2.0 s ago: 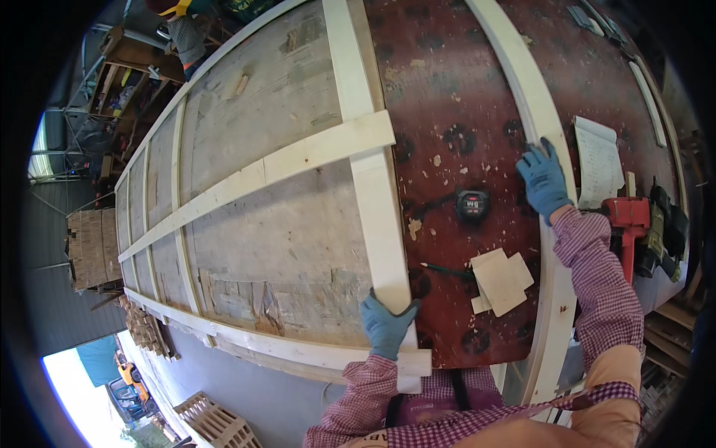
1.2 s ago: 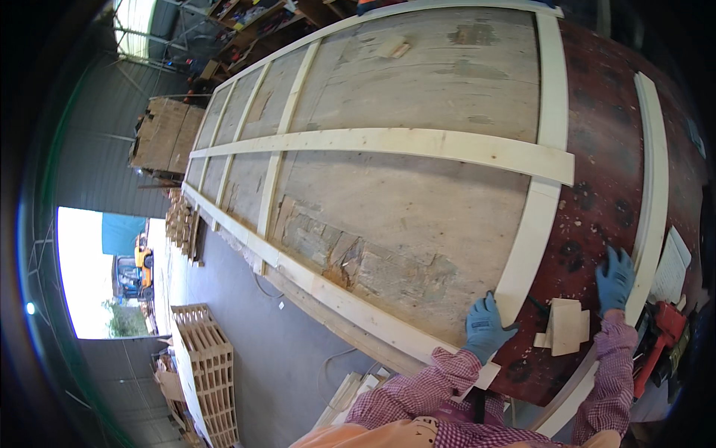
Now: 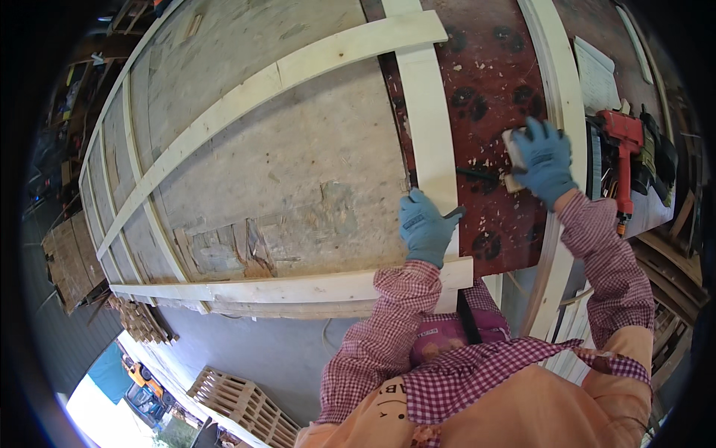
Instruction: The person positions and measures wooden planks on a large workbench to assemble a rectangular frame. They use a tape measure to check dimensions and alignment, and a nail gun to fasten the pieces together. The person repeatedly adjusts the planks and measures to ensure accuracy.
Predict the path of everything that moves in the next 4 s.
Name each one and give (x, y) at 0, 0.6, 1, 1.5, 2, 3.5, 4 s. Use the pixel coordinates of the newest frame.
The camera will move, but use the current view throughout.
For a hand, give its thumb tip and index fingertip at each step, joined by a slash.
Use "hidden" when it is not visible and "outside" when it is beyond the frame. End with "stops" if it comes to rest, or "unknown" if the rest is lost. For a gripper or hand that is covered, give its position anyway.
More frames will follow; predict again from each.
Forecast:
black tape measure with green blade: hidden hidden hidden hidden (557, 98) (463, 308) (476, 300)
pale wooden cross plank: (427, 118) (464, 120) (464, 120) (464, 120) (464, 120) (465, 110) (476, 66)
long pale wooden plank: (252, 291) (252, 291) (255, 294) (252, 301) (249, 294) (235, 288) (252, 286)
flat rectangular wooden block: (516, 149) (545, 152) (545, 152) (556, 146) hidden (536, 112) (536, 112)
pile of small wooden blocks: (516, 179) (529, 160) stops
dark green pencil: (475, 174) (475, 174) (475, 174) (491, 110) (500, 61) stops
left hand: (462, 213)/(419, 198) (460, 252)/(439, 208) (375, 289)/(373, 257) (377, 299)/(376, 269) (382, 295)/(380, 262) (271, 280)/(278, 279) (281, 267)/(295, 269)
right hand: (516, 177)/(516, 135) (500, 192)/(496, 173) (500, 174)/(496, 167) (517, 146)/(517, 129) (517, 101)/(525, 86) (478, 291)/(466, 299) (487, 280)/(477, 291)

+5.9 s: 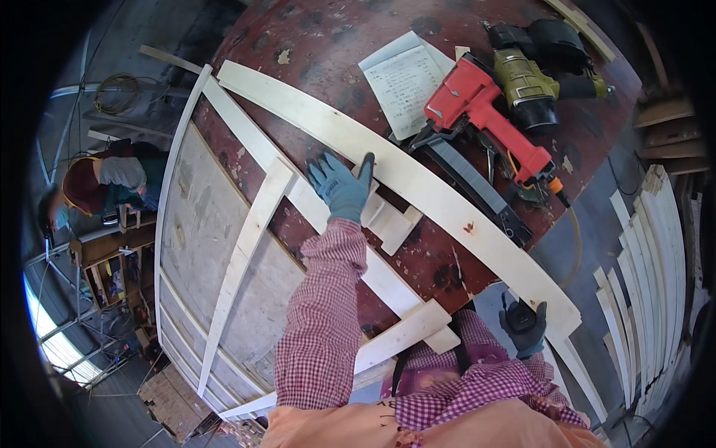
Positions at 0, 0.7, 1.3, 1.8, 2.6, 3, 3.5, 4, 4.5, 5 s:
black tape measure with green blade: (519, 317) (519, 314) (513, 309) (397, 354) (480, 405) (383, 374) (407, 323) (318, 160) (330, 145) (343, 147)
long pale plank with knots and a seam: (237, 269) (237, 269) (237, 269) (237, 269) (237, 269) (237, 269) (249, 282) (253, 300) (254, 303) (261, 285)
stacked pair of pale planks: (408, 177) (421, 151) (425, 134) (425, 78) stops
left hand: (372, 160)/(325, 153) (387, 106)/(339, 105) (390, 143)/(376, 132) (398, 349)/(395, 331) (217, 345)/(226, 347) (293, 322)/(316, 316) (271, 268)/(243, 247) (250, 290)/(235, 273) (253, 286)/(242, 270) (260, 263)/(255, 253)
right hand: (545, 302)/(526, 297) (545, 301)/(525, 292) (533, 295)/(511, 291) (394, 377)/(382, 333) (467, 415)/(472, 390) (377, 395)/(377, 358) (398, 341)/(402, 310) (305, 165)/(314, 154) (317, 157)/(333, 135) (419, 110)/(409, 100)

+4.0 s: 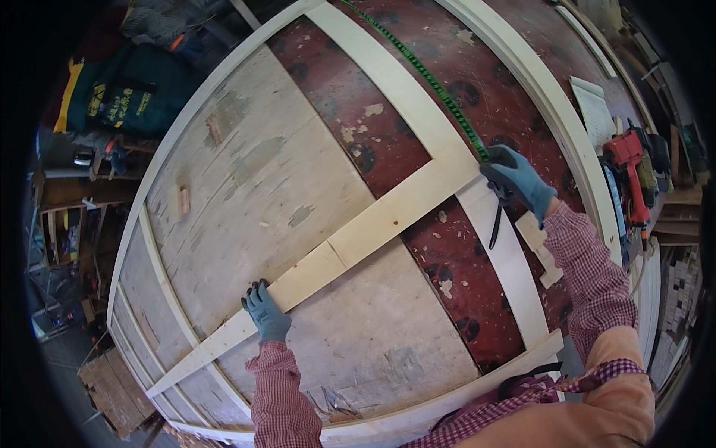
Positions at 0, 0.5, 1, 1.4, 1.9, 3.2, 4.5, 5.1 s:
black tape measure with green blade: (499, 168) (488, 153) (520, 165) (546, 177) (579, 194) (373, 289) (372, 287) (355, 284)
long pale plank with knots and a seam: (257, 314) (259, 318) (279, 297) (249, 291) (252, 283) (255, 276) (258, 280) (262, 277)
flat rectangular wooden block: (530, 227) (530, 227) (530, 227) (530, 227) (530, 227) (570, 227) (478, 122) (485, 129)
pile of small wooden blocks: (548, 263) (548, 263) (548, 263) (548, 263) (548, 263) (574, 262) hidden hidden
left hand: (280, 308)/(261, 280) (287, 302)/(274, 278) (317, 274)/(311, 258) (278, 269)/(271, 255) (297, 266)/(281, 233) (344, 243)/(347, 237) (342, 230)/(352, 237) (324, 229)/(340, 236)
right hand: (484, 166)/(484, 157) (475, 161)/(484, 143) (544, 151)/(537, 138) (503, 155)/(500, 145) (573, 194)/(573, 175) (563, 259)/(574, 225) (489, 129)/(490, 114) (496, 138)/(488, 127)

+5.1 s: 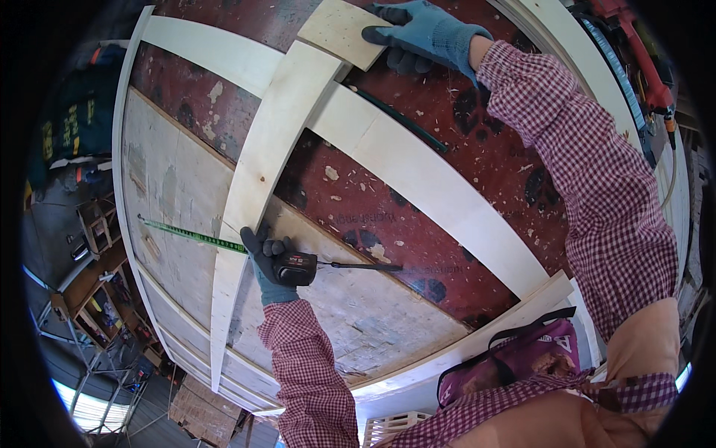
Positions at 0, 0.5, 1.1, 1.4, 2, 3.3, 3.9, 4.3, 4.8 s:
black tape measure with green blade: (295, 269) (295, 262) (293, 262) (292, 263) (297, 265) (327, 264) (456, 380) (474, 405) (524, 391)
left hand: (242, 230)/(260, 229) (244, 230)/(256, 232) (241, 230)/(256, 245) (240, 232)/(256, 243) (243, 228)/(264, 215) (263, 249)/(287, 239) (412, 371)/(447, 350) (428, 409)/(446, 368) (344, 406)/(359, 365)
right hand: (367, 34)/(359, 24) (361, 39)/(364, 16) (363, 36)/(363, 13) (360, 33)/(362, 15) (366, 34)/(363, 12) (468, 52)/(451, 40) (455, 399)/(455, 349) (466, 418)/(458, 388) (515, 408)/(509, 380)

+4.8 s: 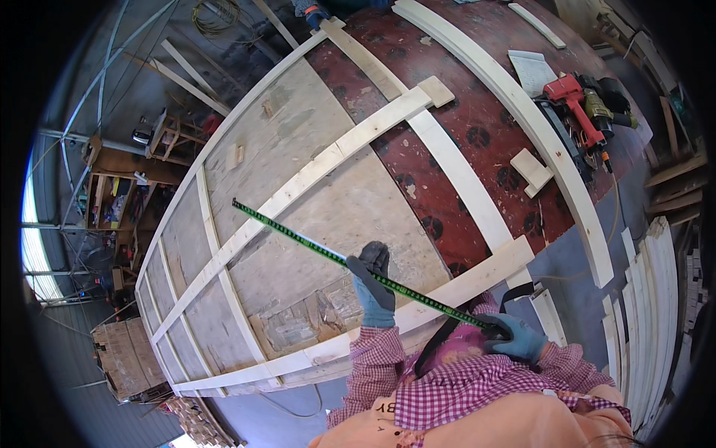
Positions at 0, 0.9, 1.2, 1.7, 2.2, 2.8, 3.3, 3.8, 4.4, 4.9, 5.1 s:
black tape measure with green blade: (496, 329) (524, 264) (518, 225) (489, 193) (470, 170) (480, 178) (472, 232) (518, 202) (472, 168) (463, 197) (480, 216)
left hand: (348, 260)/(372, 245) (388, 189)/(370, 169) (383, 170)/(366, 147) (388, 171)/(370, 150) (388, 171)/(372, 150) (385, 169)/(370, 148) (383, 169)/(368, 148) (375, 166)/(363, 146) (379, 169)/(365, 147) (421, 172)/(427, 171) (428, 145)/(439, 151)
right hand: (486, 350)/(482, 316) (518, 270)/(519, 253) (515, 228)/(513, 213) (486, 193)/(485, 182) (464, 164)/(463, 160) (478, 173)/(475, 167) (472, 224)/(470, 220) (519, 189)/(516, 190) (462, 164)/(463, 160) (453, 193)/(452, 189) (472, 216)/(471, 205)

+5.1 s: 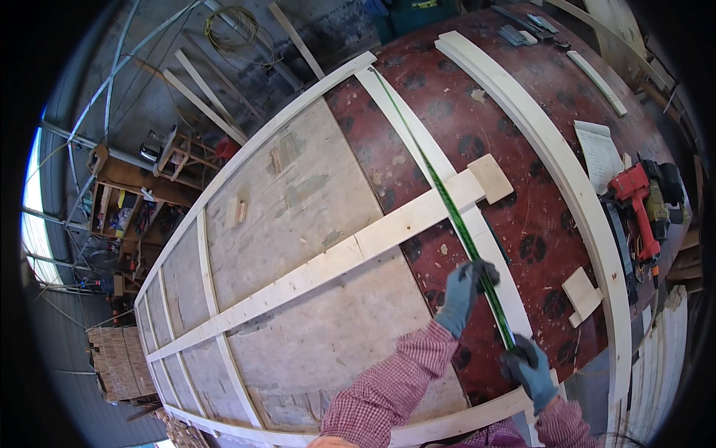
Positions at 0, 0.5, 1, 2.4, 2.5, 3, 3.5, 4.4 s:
black tape measure with green blade: (518, 357) (534, 326) (529, 316) stops
left hand: (477, 262)/(487, 266) (428, 220)/(423, 203) (402, 217)/(385, 198) (400, 224)/(393, 201) (404, 231)/(396, 205) (407, 249)/(395, 206) (405, 242)/(391, 201) (403, 232)/(387, 194)
right hand: (509, 360)/(510, 339) (527, 323)/(528, 308) (522, 314)/(523, 300) (517, 316)/(525, 296) stops

